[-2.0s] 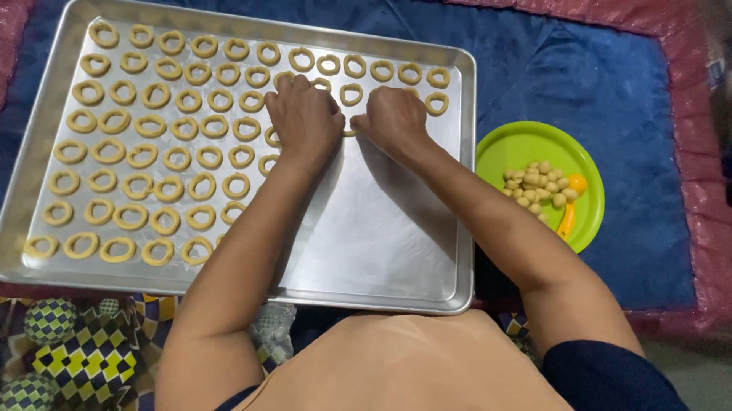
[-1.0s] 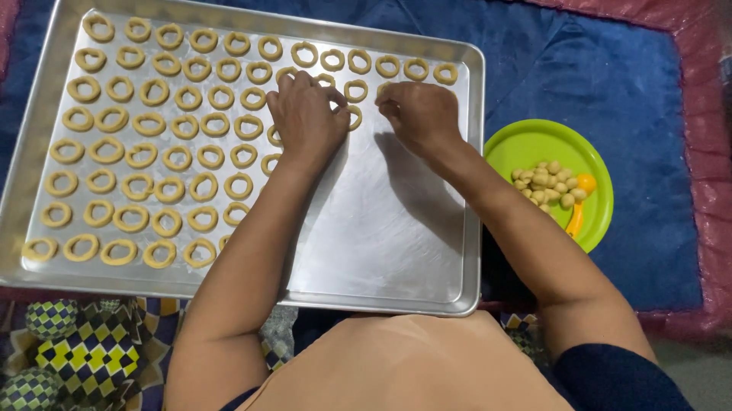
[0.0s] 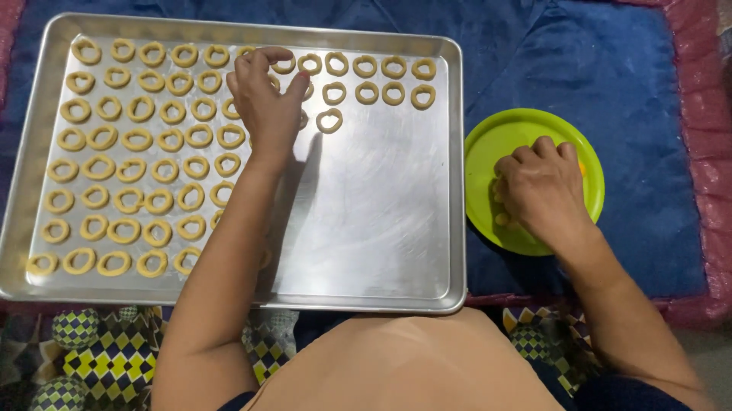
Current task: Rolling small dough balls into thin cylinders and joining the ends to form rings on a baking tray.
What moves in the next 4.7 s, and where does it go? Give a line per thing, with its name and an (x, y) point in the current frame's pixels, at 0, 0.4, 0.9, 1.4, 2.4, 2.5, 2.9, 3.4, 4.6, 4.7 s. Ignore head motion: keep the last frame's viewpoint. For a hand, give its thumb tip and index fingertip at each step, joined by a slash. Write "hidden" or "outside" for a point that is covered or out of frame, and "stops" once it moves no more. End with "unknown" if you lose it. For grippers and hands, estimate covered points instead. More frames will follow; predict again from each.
pale yellow dough piece: hidden (444, 154) (418, 163) (391, 172) (424, 198) (427, 180) (427, 166) (406, 137) hidden hidden
left hand: (300, 77)/(289, 60) (400, 96)/(441, 99) (321, 106)/(394, 83) (326, 110)/(398, 82) (418, 161)/(421, 147) (416, 167)/(419, 161) (425, 167)/(426, 155) (401, 133)/(414, 119) (394, 124)/(460, 129) (372, 118)/(437, 115)
right hand: (500, 199)/(503, 175) (437, 148)/(450, 143) (377, 240)/(381, 160) (385, 220)/(388, 161) (434, 198)/(424, 189) (430, 188)/(426, 174) (425, 170)/(428, 158) (429, 174)/(426, 155) (396, 139)/(408, 81) (382, 212)/(392, 114)

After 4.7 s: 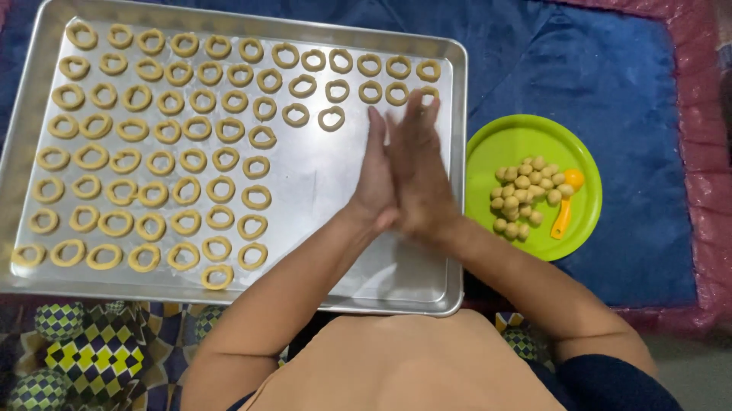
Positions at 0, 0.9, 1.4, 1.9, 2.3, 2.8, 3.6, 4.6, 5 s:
pale yellow dough piece: hidden hidden hidden hidden hidden hidden hidden (393, 156) (375, 139)
left hand: (371, 115)/(437, 113) (340, 114)/(392, 67) (348, 117)/(411, 93) (329, 115)/(386, 82) (328, 115)/(383, 86) (333, 111)/(380, 80) (332, 116)/(368, 78) (327, 111)/(427, 99) (316, 94)/(400, 71)
right hand: (381, 213)/(392, 111) (375, 157)/(381, 70) (392, 123)/(402, 44) (366, 157)/(373, 74) (349, 202)/(350, 116) (358, 157)/(357, 80) (341, 159)/(349, 83) (395, 72)/(398, 27) (397, 152)/(402, 142)

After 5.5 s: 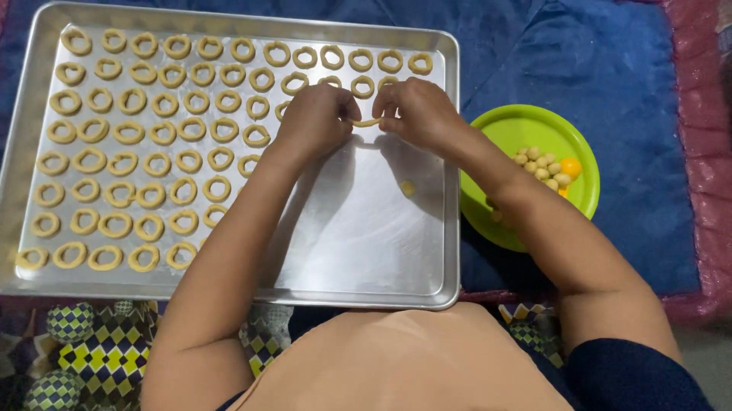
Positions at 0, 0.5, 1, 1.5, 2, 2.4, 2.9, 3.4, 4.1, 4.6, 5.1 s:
left hand: (344, 126)/(353, 120) (343, 99)/(337, 100) (347, 103)/(342, 103) (353, 102)/(351, 103) (337, 113)/(339, 114) (342, 110)/(340, 110) (344, 104)/(342, 104) (351, 106)/(345, 105) (349, 105)/(347, 107) (351, 103)/(348, 105) (355, 111)/(356, 111)
right hand: (386, 124)/(380, 119) (397, 103)/(410, 107) (378, 111)/(377, 111) (372, 103)/(369, 108) (369, 110)/(366, 106) (363, 110)/(361, 108) (365, 98)/(366, 102) (368, 103)/(370, 102) (373, 101)/(370, 100) (371, 106)/(377, 104) (382, 114)/(378, 115)

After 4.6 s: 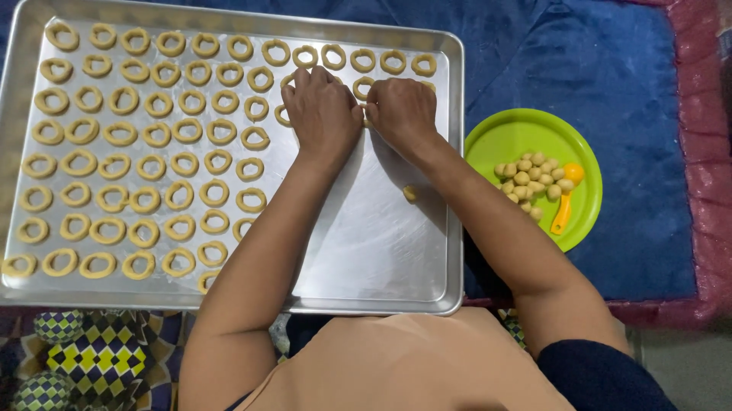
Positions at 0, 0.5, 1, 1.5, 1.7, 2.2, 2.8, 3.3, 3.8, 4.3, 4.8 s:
small pale yellow dough piece: (409, 193) (409, 193) (409, 193) (409, 193) (409, 193) (409, 193) (394, 138) (370, 125) (367, 133) (380, 145) (393, 156)
left hand: (349, 102)/(347, 104) (354, 110)/(355, 110) (346, 99)/(345, 98) (351, 101)/(342, 97) (361, 105)/(356, 103) (358, 116)/(360, 111) (369, 64)/(438, 70) (296, 82)/(375, 44) (296, 93)/(372, 57) (303, 94)/(377, 59) (308, 100)/(389, 73)
right hand: (370, 105)/(376, 104) (380, 114)/(377, 114) (385, 111)/(383, 102) (378, 119)/(379, 115) (380, 118)/(377, 113) (383, 126)/(392, 116) (392, 141)/(386, 121) (358, 197)/(369, 112) (358, 203)/(360, 127) (350, 216)/(353, 130) (362, 230)/(363, 133)

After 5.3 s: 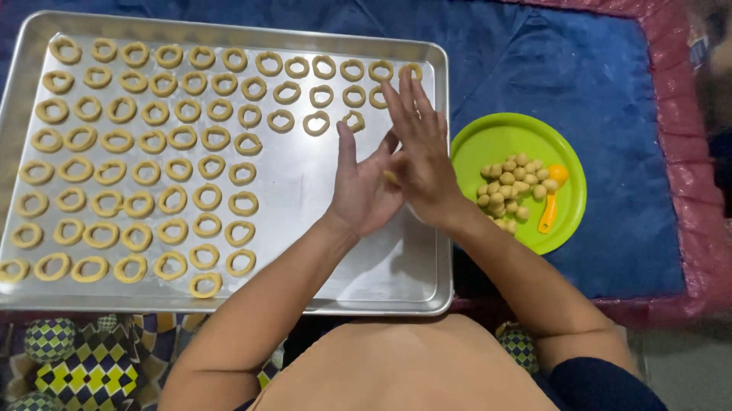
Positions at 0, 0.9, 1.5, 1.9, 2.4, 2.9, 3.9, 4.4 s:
small pale yellow dough piece: (392, 176) hidden hidden hidden hidden (386, 160) (392, 115) (394, 119)
left hand: (328, 127)/(411, 114) (331, 130)/(389, 113) (337, 131)/(400, 114) (328, 125)/(407, 112) (310, 123)/(364, 101) (311, 122)/(391, 103) (385, 111)/(380, 110) (373, 113)/(382, 120)
right hand: (373, 153)/(388, 82) (363, 205)/(367, 123) (383, 124)/(386, 64) (356, 124)/(366, 64) (331, 176)/(336, 108) (418, 70)/(384, 62) (395, 116)/(400, 109) (413, 125)/(398, 125)

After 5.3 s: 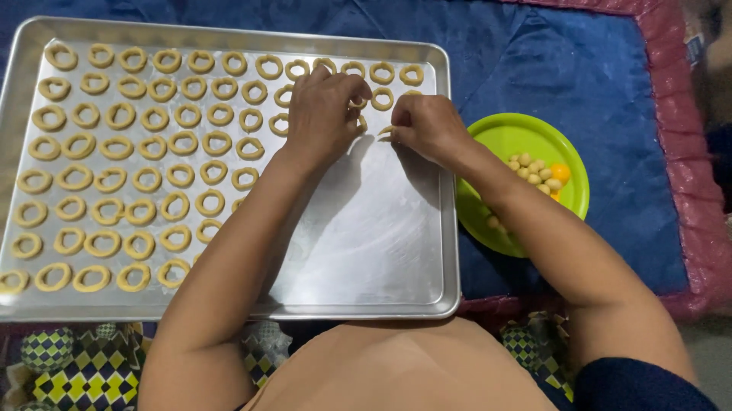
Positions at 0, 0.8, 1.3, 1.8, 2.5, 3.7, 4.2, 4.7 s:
small pale yellow dough piece: (387, 132) (338, 171) (357, 160) (352, 155) (333, 171) (374, 123) (389, 124) (386, 130)
left hand: (350, 113)/(362, 100) (275, 121)/(367, 94) (284, 125)/(373, 97) (284, 128)/(369, 101) (287, 127)/(374, 100) (362, 110)/(367, 103) (364, 123)/(375, 131) (368, 126)/(377, 123)
right hand: (398, 135)/(399, 128) (348, 263)/(334, 169) (356, 249)/(359, 146) (352, 246)/(356, 148) (341, 264)/(336, 180) (382, 123)/(389, 121) (425, 132)/(405, 135) (395, 134)/(396, 128)

